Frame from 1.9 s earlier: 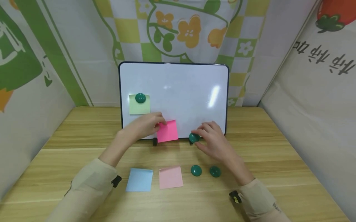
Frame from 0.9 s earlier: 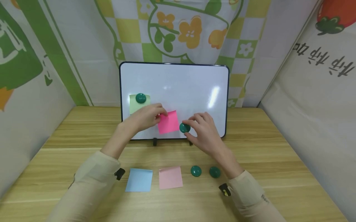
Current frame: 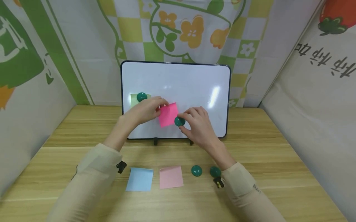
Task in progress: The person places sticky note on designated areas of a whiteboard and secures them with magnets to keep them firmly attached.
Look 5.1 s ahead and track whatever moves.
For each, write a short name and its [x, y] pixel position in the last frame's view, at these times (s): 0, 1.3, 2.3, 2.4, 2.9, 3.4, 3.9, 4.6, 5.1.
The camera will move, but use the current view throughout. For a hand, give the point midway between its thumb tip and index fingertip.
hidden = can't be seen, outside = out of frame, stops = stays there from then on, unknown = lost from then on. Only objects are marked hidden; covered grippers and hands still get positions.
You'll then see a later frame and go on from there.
hot pink sticky note: [169, 115] [164, 108] [163, 104] stops
round green magnet: [180, 121] [172, 108] [166, 100] [166, 100] stops
left hand: [161, 110] [158, 100] [157, 96] [157, 96] [157, 95] [157, 94] [156, 95] [156, 98] [156, 100]
right hand: [174, 122] [168, 110] [162, 100] [161, 100] [162, 98] [162, 97] [161, 99] [162, 104] [164, 107]

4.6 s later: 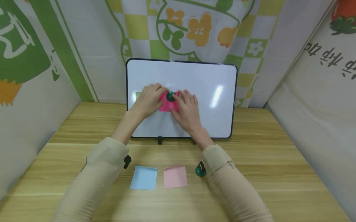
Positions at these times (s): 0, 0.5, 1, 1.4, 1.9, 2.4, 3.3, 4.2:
left hand: [161, 96] [161, 99] [161, 103] [162, 106] [161, 110] [161, 113] [160, 119] [156, 131]
right hand: [167, 103] [170, 106] [171, 110] [173, 113] [175, 115] [176, 121] [181, 135] [185, 145]

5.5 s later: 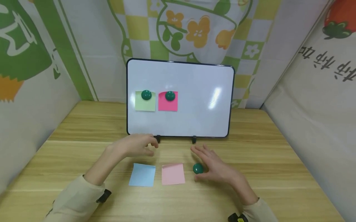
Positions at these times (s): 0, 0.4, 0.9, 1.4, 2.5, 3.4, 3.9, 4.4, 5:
light blue sticky note: [142, 175] [142, 175] [142, 175] [142, 175] [142, 174] [145, 170] [158, 153] [169, 139] [177, 130]
round green magnet: [198, 168] [198, 168] [198, 168] [198, 168] [199, 168] [199, 167] [199, 158] [200, 150] [201, 140]
left hand: [151, 151] [147, 156] [141, 162] [138, 163] [138, 162] [141, 157] [154, 142] [164, 129] [172, 121]
right hand: [188, 161] [188, 164] [189, 166] [190, 167] [191, 167] [191, 167] [192, 158] [193, 149] [194, 140]

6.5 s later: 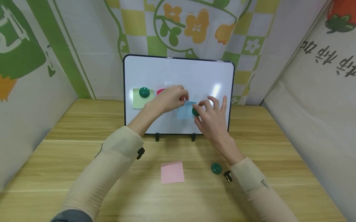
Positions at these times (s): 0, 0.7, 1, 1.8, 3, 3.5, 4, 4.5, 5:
light blue sticky note: [186, 110] [188, 104] [187, 102] stops
round green magnet: [196, 111] [194, 104] [194, 100] [190, 96] stops
left hand: [181, 103] [183, 97] [183, 95] [182, 90] [181, 92] [181, 94] [184, 102] [181, 112] [179, 119]
right hand: [190, 111] [188, 104] [188, 100] [184, 96] [183, 97] [181, 101] [184, 105] [186, 113] [187, 119]

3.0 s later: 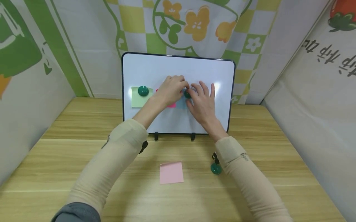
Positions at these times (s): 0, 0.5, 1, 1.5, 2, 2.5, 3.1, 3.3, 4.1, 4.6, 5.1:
left hand: [180, 91] [181, 93] [183, 101] [180, 112] [178, 119] [176, 128] [176, 131] [175, 132] [172, 149] [170, 155] [168, 161]
right hand: [182, 96] [181, 100] [183, 105] [186, 113] [187, 119] [188, 128] [190, 136] [192, 138] [197, 154] [202, 159] [207, 163]

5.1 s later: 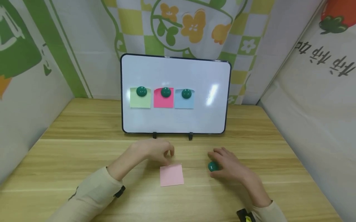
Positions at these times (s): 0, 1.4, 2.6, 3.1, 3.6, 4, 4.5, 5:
pale pink sticky note: [171, 175] [176, 172] [182, 166] [188, 157] [193, 147] [196, 138] [198, 129] [199, 122]
round green magnet: [213, 166] [213, 165] [210, 153] [209, 148] [210, 144] [206, 138] [206, 130] [208, 123]
left hand: [166, 159] [162, 164] [170, 156] [176, 149] [182, 141] [186, 131] [188, 123] [191, 116]
right hand: [204, 161] [206, 164] [204, 152] [203, 148] [203, 143] [200, 139] [200, 130] [202, 123]

